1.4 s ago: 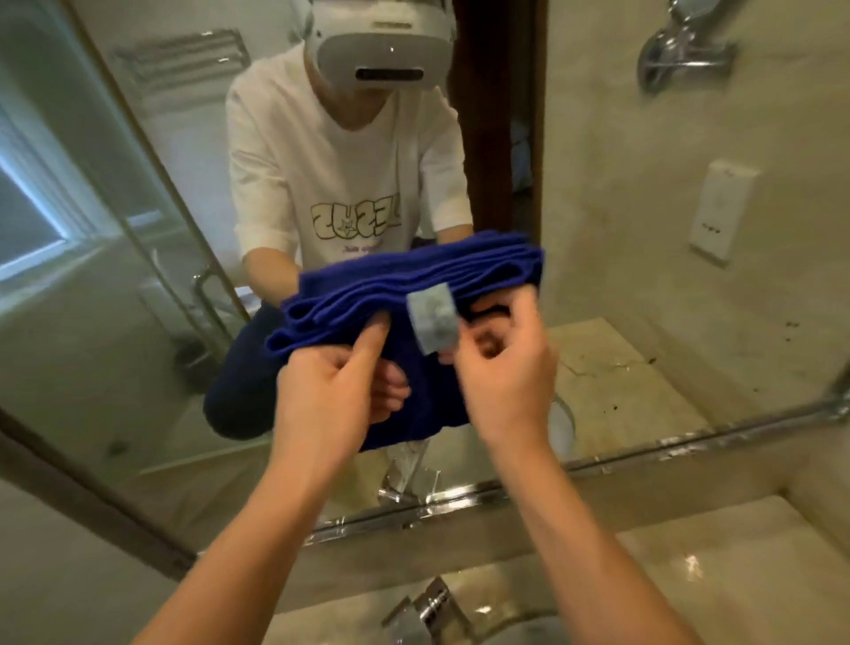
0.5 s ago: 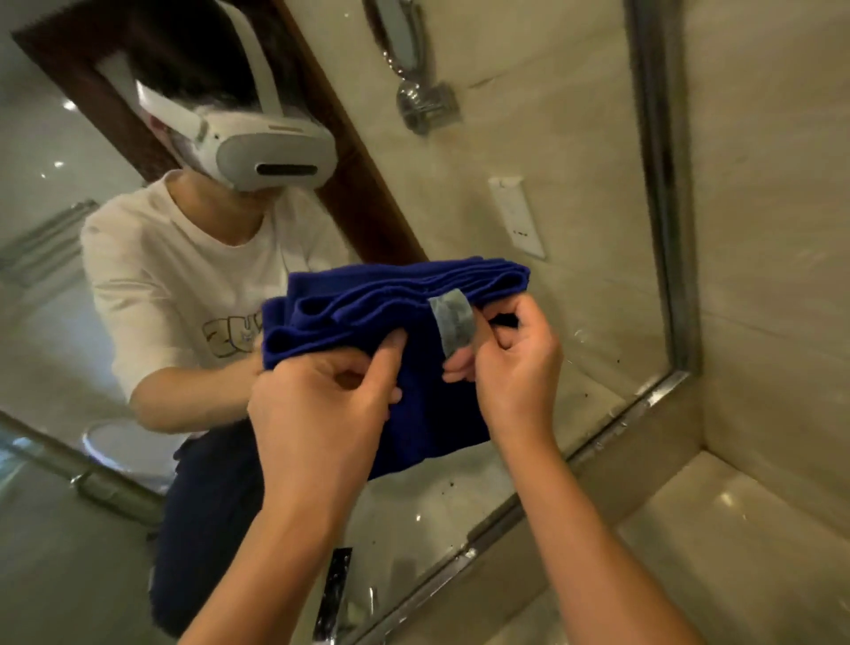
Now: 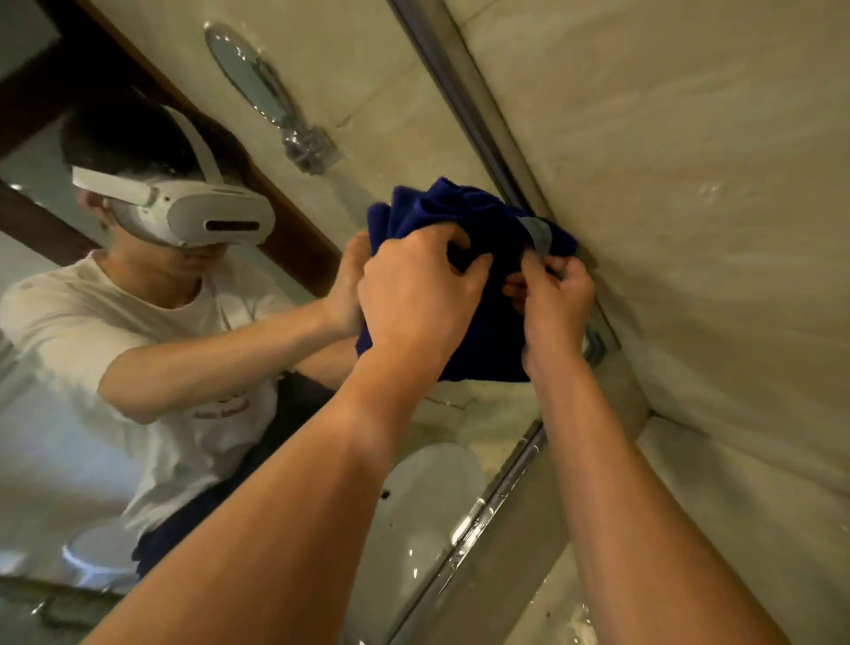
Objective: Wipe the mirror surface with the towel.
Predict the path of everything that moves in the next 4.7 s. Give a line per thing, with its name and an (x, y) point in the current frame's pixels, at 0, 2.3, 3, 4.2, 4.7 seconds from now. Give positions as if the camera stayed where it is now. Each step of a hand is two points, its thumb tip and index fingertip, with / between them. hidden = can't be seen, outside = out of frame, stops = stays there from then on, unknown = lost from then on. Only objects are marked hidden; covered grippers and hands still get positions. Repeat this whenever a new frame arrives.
blue towel: (485, 273) (175, 641) outside outside outside
left hand: (487, 239)/(468, 227) outside outside outside outside
right hand: (530, 249)/(530, 256) (231, 619)/(273, 553) outside outside outside

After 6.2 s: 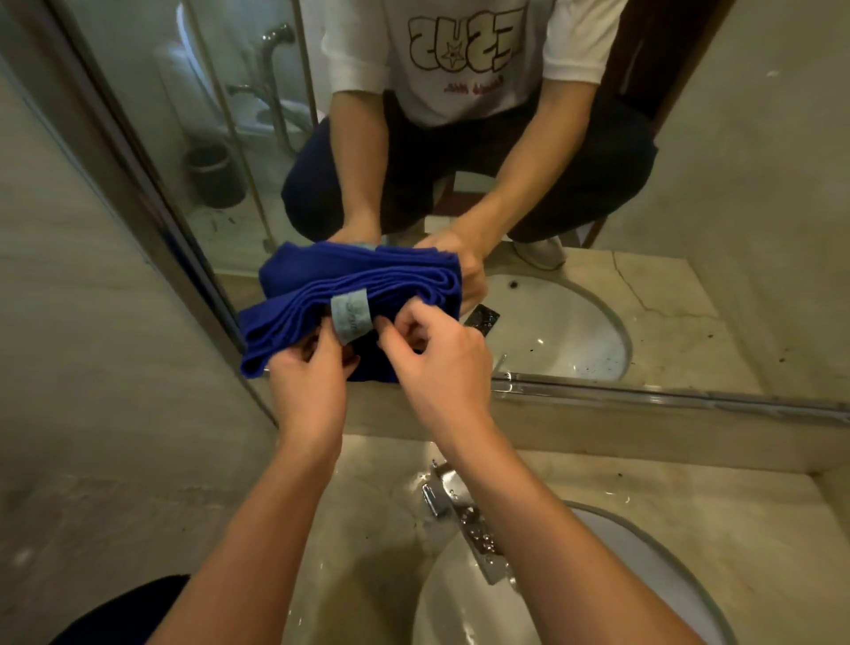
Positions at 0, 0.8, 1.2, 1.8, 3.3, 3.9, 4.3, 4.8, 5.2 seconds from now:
blue towel: (356, 322) (544, 332) (780, 347) (845, 327) outside outside (817, 350) (816, 320) outside
left hand: (336, 307)/(341, 298) (516, 317)/(518, 314) (755, 344)/(769, 346) (819, 309)/(813, 309) outside outside (789, 353)/(784, 353) (777, 315)/(791, 328) outside
right hand: (379, 317)/(400, 340) (573, 327)/(581, 347) (815, 346)/(830, 369) outside outside outside outside outside outside

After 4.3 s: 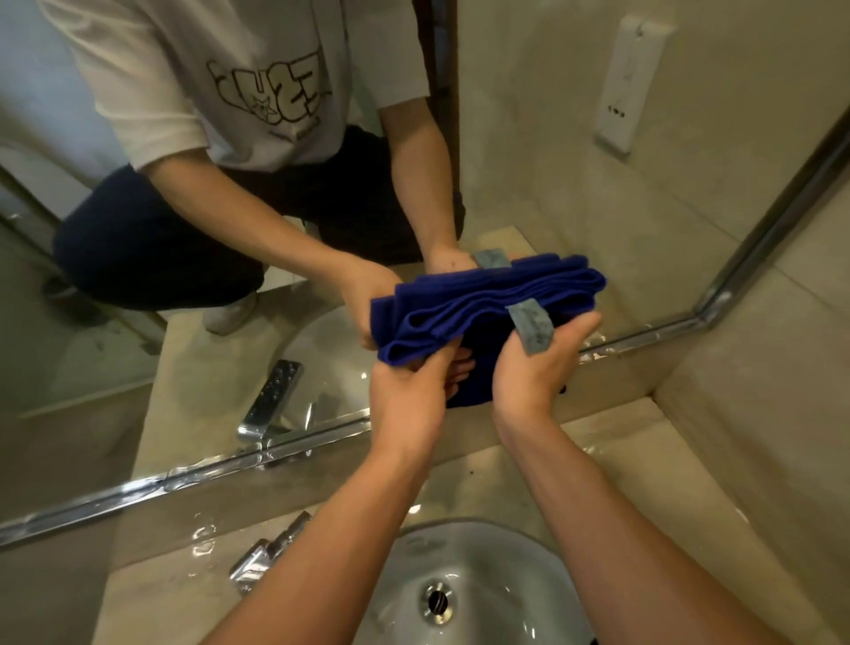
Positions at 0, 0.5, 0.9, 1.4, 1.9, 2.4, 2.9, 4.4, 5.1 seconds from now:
blue towel: (485, 323) (418, 314) (484, 116) (596, 208) (615, 61) (656, 208) (659, 216) (664, 289) (657, 322)
left hand: (451, 339)/(456, 338) (380, 323)/(400, 329) (430, 69)/(469, 133) (572, 200)/(588, 227) outside/(593, 61) (639, 181)/(649, 225) (673, 165)/(628, 220) (685, 293)/(661, 297) (682, 348)/(647, 344)
right hand: (543, 315)/(553, 311) (487, 289)/(498, 288) (574, 33)/(620, 45) (651, 200)/(675, 191) outside (713, 177)/(735, 189) (714, 190)/(744, 188) (717, 289)/(727, 282) (711, 314)/(740, 318)

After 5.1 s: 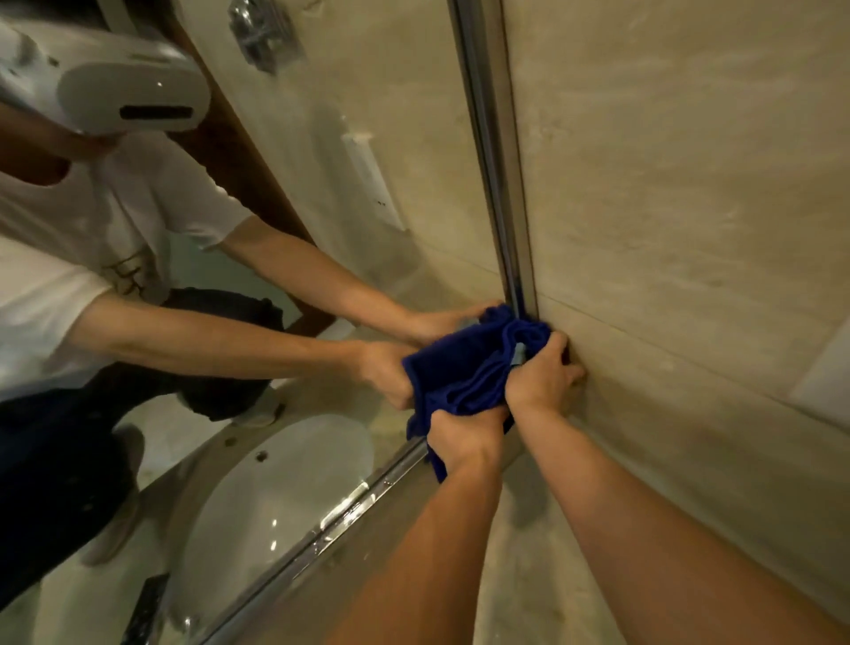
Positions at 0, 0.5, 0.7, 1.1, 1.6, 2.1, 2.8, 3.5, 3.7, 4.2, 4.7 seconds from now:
blue towel: (481, 379) (490, 378) (491, 380) (484, 385) (434, 434) (340, 524) (250, 612) (363, 516) (327, 546) outside outside
left hand: (505, 399)/(480, 406) (499, 390)/(509, 413) (510, 394)/(510, 404) (499, 405)/(497, 410) (444, 454)/(441, 456) (333, 557)/(323, 574) (245, 640)/(256, 642) (345, 555)/(357, 567) (318, 583)/(325, 597) outside outside
right hand: (522, 350)/(551, 342) (521, 343)/(528, 365) (518, 348)/(529, 369) (518, 369)/(522, 379) (466, 418)/(472, 419) (380, 502)/(378, 508) (292, 584)/(280, 596) (392, 486)/(403, 489) (375, 530)/(359, 529) (234, 635)/outside (223, 639)/outside

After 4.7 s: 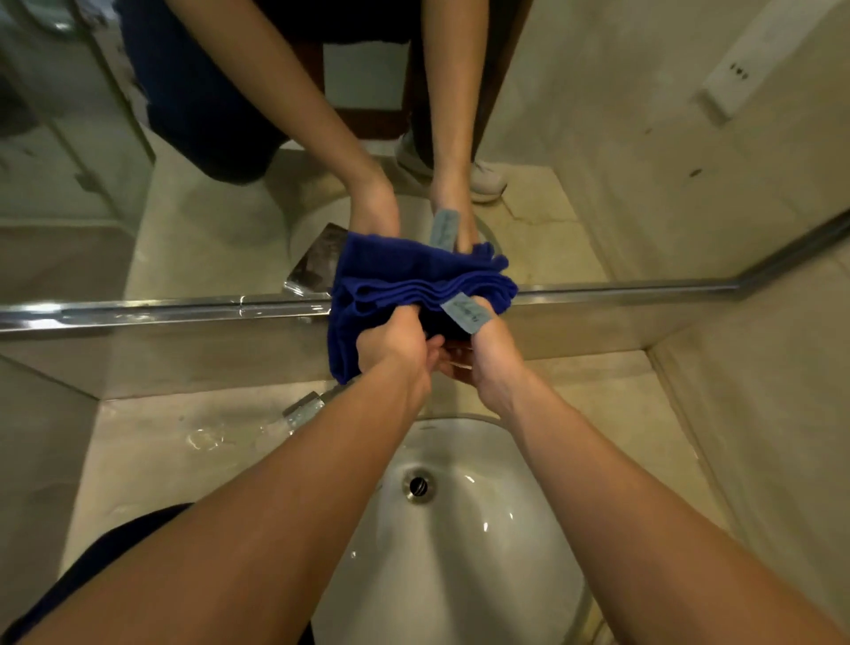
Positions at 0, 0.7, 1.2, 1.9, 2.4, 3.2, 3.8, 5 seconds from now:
blue towel: (414, 299) (373, 307) (199, 316) (40, 315) (179, 315) (156, 318) (407, 310) (436, 311)
left hand: (417, 310)/(421, 319) (350, 329)/(358, 324) (181, 327)/(179, 332) (3, 322)/(21, 322) (145, 315)/(149, 312) (112, 314)/(106, 305) (377, 305)/(366, 310) (413, 308)/(400, 308)
right hand: (464, 303)/(443, 315) (398, 309)/(405, 310) (225, 320)/(247, 319) (70, 310)/(124, 327) (200, 308)/(225, 323) (202, 316)/(203, 333) (444, 308)/(439, 322) (474, 306)/(476, 324)

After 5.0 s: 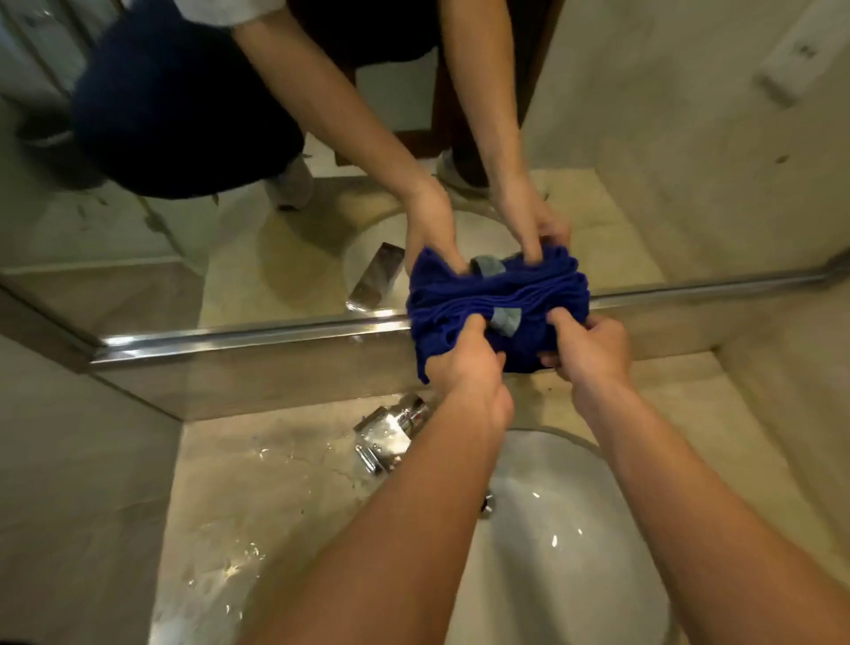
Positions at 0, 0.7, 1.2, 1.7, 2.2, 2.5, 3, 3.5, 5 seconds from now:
blue towel: (505, 319) (411, 398) (404, 392) (445, 422) (493, 346) (475, 349) (460, 340) (376, 334) (332, 340)
left hand: (482, 317)/(468, 318) (320, 358)/(415, 394) (385, 401)/(392, 378) (375, 463)/(413, 411) (378, 306)/(449, 333) (344, 299)/(477, 362) (410, 317)/(440, 299) (281, 221)/(363, 205) (235, 333)/(238, 330)
right hand: (544, 312)/(547, 330) (434, 437)/(465, 412) (453, 368)/(472, 367) (535, 286)/(553, 229) (530, 222)/(554, 125) (535, 201)/(569, 74) (654, 161)/(599, 188) (501, 242)/(438, 267) (418, 287)/(414, 286)

